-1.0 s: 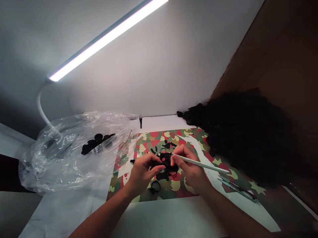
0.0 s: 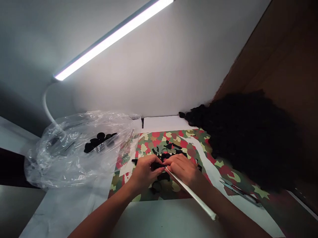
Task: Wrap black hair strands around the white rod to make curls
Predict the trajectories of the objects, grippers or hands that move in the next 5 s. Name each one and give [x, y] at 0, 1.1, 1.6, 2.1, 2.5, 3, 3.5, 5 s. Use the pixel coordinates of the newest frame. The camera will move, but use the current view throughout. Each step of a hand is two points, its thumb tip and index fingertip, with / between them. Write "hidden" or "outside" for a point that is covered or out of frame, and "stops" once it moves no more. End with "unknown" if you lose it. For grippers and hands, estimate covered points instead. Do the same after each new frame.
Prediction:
white rod tool: [190, 192] [216, 146] [186, 127] [190, 132] [179, 146] [187, 165] [170, 156] [188, 182]
round black rolled curl: [159, 166] hidden hidden hidden [159, 137] [138, 165] [157, 152] [157, 158]
small bunch of black strands: [192, 118] [192, 118] [192, 117] [183, 128] [167, 146] [160, 153] [161, 153] [163, 161]
left hand: [164, 167]/[161, 168] [151, 182]/[153, 159] [186, 159]/[192, 149] [163, 150]/[166, 149] [165, 141]/[163, 133] [146, 166]/[145, 160] [160, 155]/[161, 142] [162, 161]/[160, 154]
right hand: [169, 168]/[169, 175] [209, 133]/[199, 132] [183, 118]/[185, 114] [183, 127]/[183, 122] [169, 134]/[166, 127] [183, 156]/[179, 157] [166, 149]/[158, 140] [167, 163]/[166, 168]

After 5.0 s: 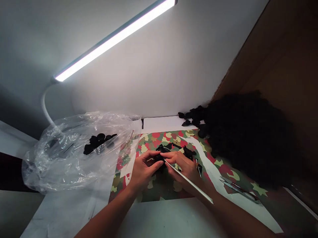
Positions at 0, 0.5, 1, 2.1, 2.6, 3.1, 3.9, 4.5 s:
white rod tool: [189, 182] [192, 156] [193, 169] [193, 172] [187, 159] [182, 179] [185, 163] [171, 178]
left hand: [163, 162]/[161, 155] [157, 157]/[154, 147] [158, 158]/[153, 156] [160, 158]/[157, 158] [159, 164]/[157, 153] [159, 165]/[157, 162] [157, 162]/[153, 160] [157, 165]/[159, 165]
right hand: [168, 163]/[167, 168] [178, 149]/[179, 154] [168, 162]/[171, 168] [171, 158]/[167, 162] [174, 153]/[173, 157] [167, 156]/[161, 159] [176, 147]/[177, 154] [165, 160]/[163, 164]

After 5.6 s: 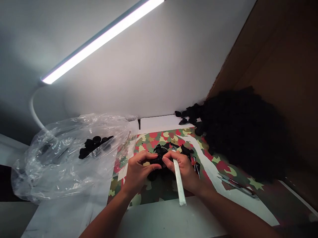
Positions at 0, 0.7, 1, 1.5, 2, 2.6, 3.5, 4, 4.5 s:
white rod tool: [179, 180] [182, 175] [201, 156] [189, 164] [188, 161] [183, 157] [189, 175] [187, 180] [191, 168]
left hand: [161, 164]/[157, 158] [158, 161]/[157, 160] [159, 162]/[153, 160] [161, 166]/[154, 164] stops
right hand: [164, 157]/[164, 166] [164, 155]/[166, 161] [178, 145]/[169, 148] [166, 164]/[170, 169] [166, 164]/[168, 168] [169, 152]/[171, 157] [163, 166]/[165, 171] [163, 164]/[162, 169] [166, 164]/[168, 170]

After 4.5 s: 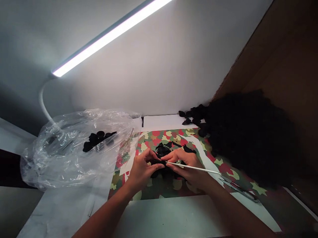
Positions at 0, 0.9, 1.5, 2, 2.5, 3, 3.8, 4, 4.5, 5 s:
white rod tool: [193, 168] [195, 163] [194, 160] [193, 165] [199, 149] [204, 155] [192, 160] [192, 156] [196, 166] [196, 173]
round black rolled curl: [160, 163] [158, 162] [158, 158] [159, 158] [153, 154] [154, 152] [159, 157] [159, 158] [159, 159] [159, 161]
left hand: [164, 165]/[156, 161] [164, 164]/[156, 160] [160, 160]/[160, 157] [161, 161]/[159, 157] [157, 159]/[150, 153] [148, 150]/[153, 144] [162, 162]/[159, 153] [162, 163]/[158, 156] [161, 160]/[158, 158] [163, 163]/[157, 160]
right hand: [169, 163]/[171, 168] [173, 152]/[175, 158] [169, 156]/[175, 164] [167, 157]/[170, 164] [184, 142]/[186, 148] [180, 146]/[182, 152] [168, 155]/[169, 162] [170, 155]/[173, 161] [170, 158]/[175, 165] [169, 163]/[171, 170]

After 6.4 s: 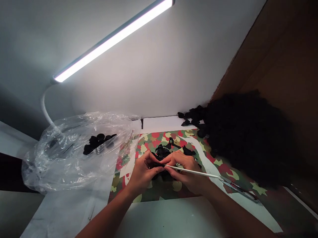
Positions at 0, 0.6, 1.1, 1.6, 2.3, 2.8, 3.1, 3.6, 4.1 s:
white rod tool: [193, 173] [193, 167] [193, 172] [187, 175] [190, 180] [193, 172] [191, 177] [189, 184] [188, 177]
round black rolled curl: [158, 165] [157, 165] [158, 165] [158, 165] [156, 166] [157, 167] [157, 168] [156, 168] [161, 174]
left hand: [165, 167]/[157, 164] [164, 167]/[157, 164] [164, 168]/[156, 164] [163, 167]/[156, 165] [160, 168]/[153, 163] [161, 169]/[153, 163] [159, 171]/[155, 165] [157, 172]/[155, 165] [166, 181]/[157, 167]
right hand: [169, 167]/[169, 172] [169, 158]/[171, 164] [169, 167]/[167, 172] [168, 160]/[165, 164] [165, 168]/[165, 173] [168, 166]/[165, 168] [166, 171]/[163, 173] [165, 172]/[162, 174] [169, 159]/[164, 163]

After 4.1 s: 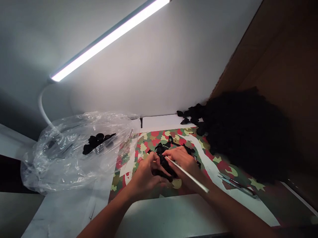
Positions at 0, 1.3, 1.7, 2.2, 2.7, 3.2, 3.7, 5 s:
white rod tool: [187, 174] [195, 173] [191, 180] [191, 162] [188, 162] [187, 162] [175, 173] [188, 161]
round black rolled curl: [160, 172] [161, 158] [160, 159] [162, 159] [161, 160] [91, 143] [89, 145] [89, 145]
small black coil: hidden hidden hidden hidden hidden [140, 176] [159, 157] [156, 158]
left hand: [166, 179]/[156, 166] [164, 167]/[159, 156] [161, 162]/[159, 156] [164, 166]/[164, 153] [167, 168]/[165, 155] [100, 138]/[94, 133] [167, 162]/[165, 150] [161, 164]/[156, 145]
right hand: [167, 157]/[163, 161] [166, 157]/[168, 164] [162, 163]/[164, 168] [166, 154]/[172, 165] [164, 155]/[168, 166] [173, 150]/[175, 151] [165, 159]/[174, 160] [178, 145]/[178, 150]

